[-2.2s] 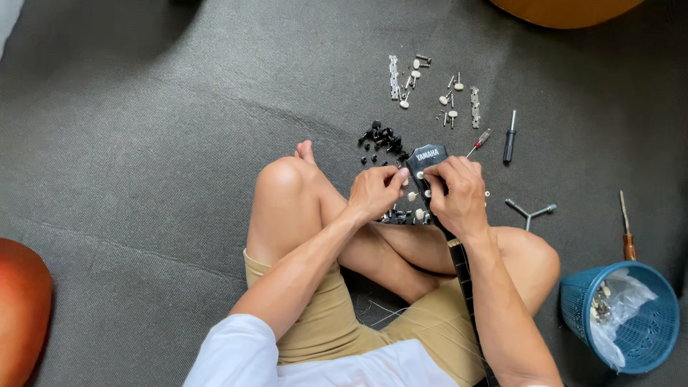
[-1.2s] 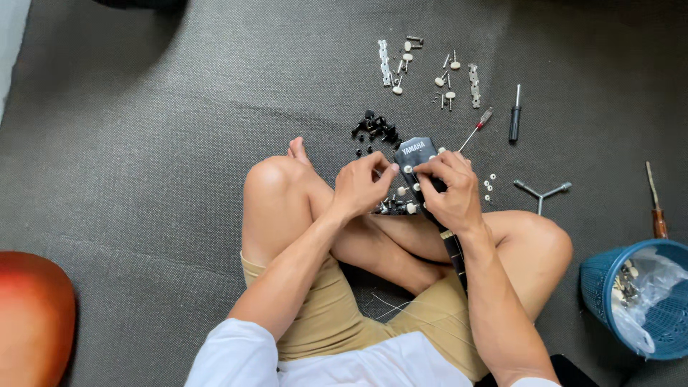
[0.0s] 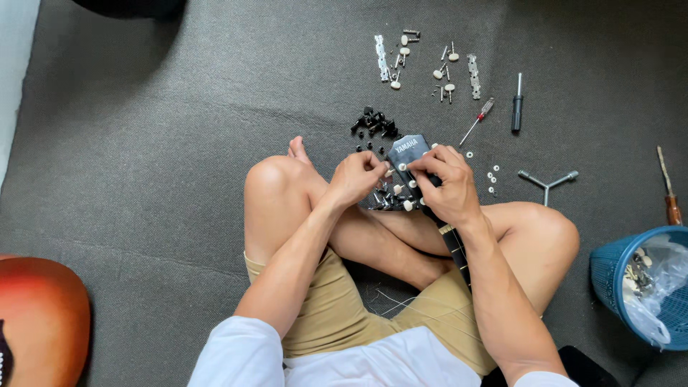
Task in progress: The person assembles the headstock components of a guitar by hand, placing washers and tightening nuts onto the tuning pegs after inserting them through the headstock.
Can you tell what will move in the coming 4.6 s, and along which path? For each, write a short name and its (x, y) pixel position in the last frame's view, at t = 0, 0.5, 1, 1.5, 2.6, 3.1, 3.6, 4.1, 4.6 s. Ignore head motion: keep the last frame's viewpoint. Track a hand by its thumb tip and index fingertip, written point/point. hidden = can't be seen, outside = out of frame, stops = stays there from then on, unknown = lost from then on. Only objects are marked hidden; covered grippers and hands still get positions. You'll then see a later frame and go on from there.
left hand: (389, 165)/(383, 177) (391, 175)/(385, 164) (386, 166)/(392, 182) (389, 174)/(385, 172) (387, 172)/(384, 176) (389, 174)/(384, 172) (387, 166)/(386, 180) (388, 174)/(384, 177) (390, 169)/(395, 165)

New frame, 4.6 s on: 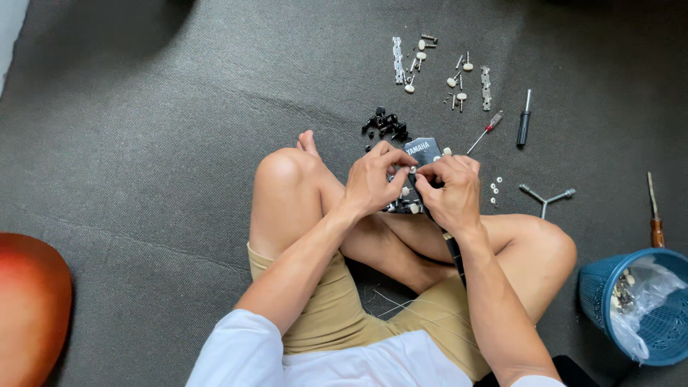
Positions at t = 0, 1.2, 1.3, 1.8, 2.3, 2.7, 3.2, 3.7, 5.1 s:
left hand: (406, 170)/(411, 166) (411, 165)/(402, 166) (410, 167)/(402, 167) (407, 173)/(403, 173) (408, 164)/(404, 168) (410, 170)/(400, 166) (401, 176)/(396, 171) (407, 171)/(403, 163) (414, 163)/(410, 160)

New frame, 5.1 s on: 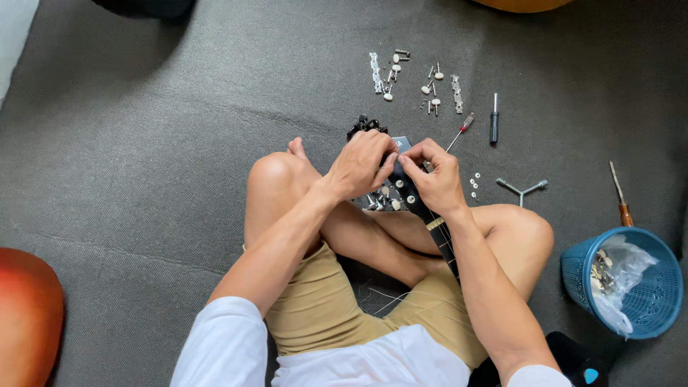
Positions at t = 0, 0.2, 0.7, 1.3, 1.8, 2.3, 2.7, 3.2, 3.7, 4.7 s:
black Yamaha acoustic guitar: (434, 224) (434, 224) (439, 223) (435, 227) (433, 248) (430, 259) (439, 250) (446, 242) (447, 232) (443, 235)
left hand: (394, 155)/(391, 154) (399, 152)/(397, 149) (383, 169)/(376, 167) (367, 211)/(364, 211) (363, 181)/(355, 165) (390, 191)/(363, 150) (401, 177)/(387, 147) (417, 170)/(412, 151) (421, 163)/(410, 152) (422, 165)/(411, 154)
right hand: (402, 158)/(401, 158) (408, 165)/(406, 153) (461, 263)/(451, 255) (443, 268)/(458, 248) (440, 293)/(457, 259) (438, 309)/(454, 272) (460, 269)/(461, 253) (437, 168)/(434, 179) (436, 163)/(434, 176) (426, 164)/(432, 183)

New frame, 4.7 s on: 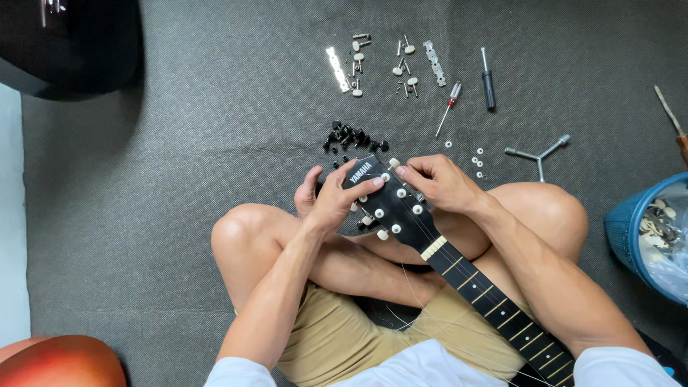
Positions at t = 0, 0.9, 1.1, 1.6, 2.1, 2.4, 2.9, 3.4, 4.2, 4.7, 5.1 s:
right hand: (401, 171)/(413, 189) (408, 182)/(401, 177) (408, 185)/(399, 175) (407, 170)/(421, 189) (403, 174)/(413, 194) (406, 180)/(411, 192) (414, 188)/(404, 176) (411, 182)/(403, 179) (403, 180)/(403, 185) (404, 178)/(404, 178) (410, 179)/(400, 177)

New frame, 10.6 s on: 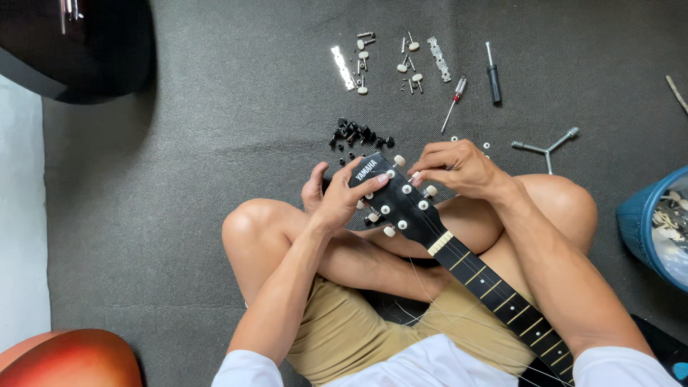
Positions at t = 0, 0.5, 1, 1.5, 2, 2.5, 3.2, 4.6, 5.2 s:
right hand: (411, 178)/(406, 178) (406, 168)/(425, 181) (418, 180)/(411, 171) (409, 172)/(415, 182) (408, 171)/(414, 179) (419, 180)/(407, 172) (416, 177)/(405, 170) (412, 174)/(408, 174) (407, 170)/(419, 183)

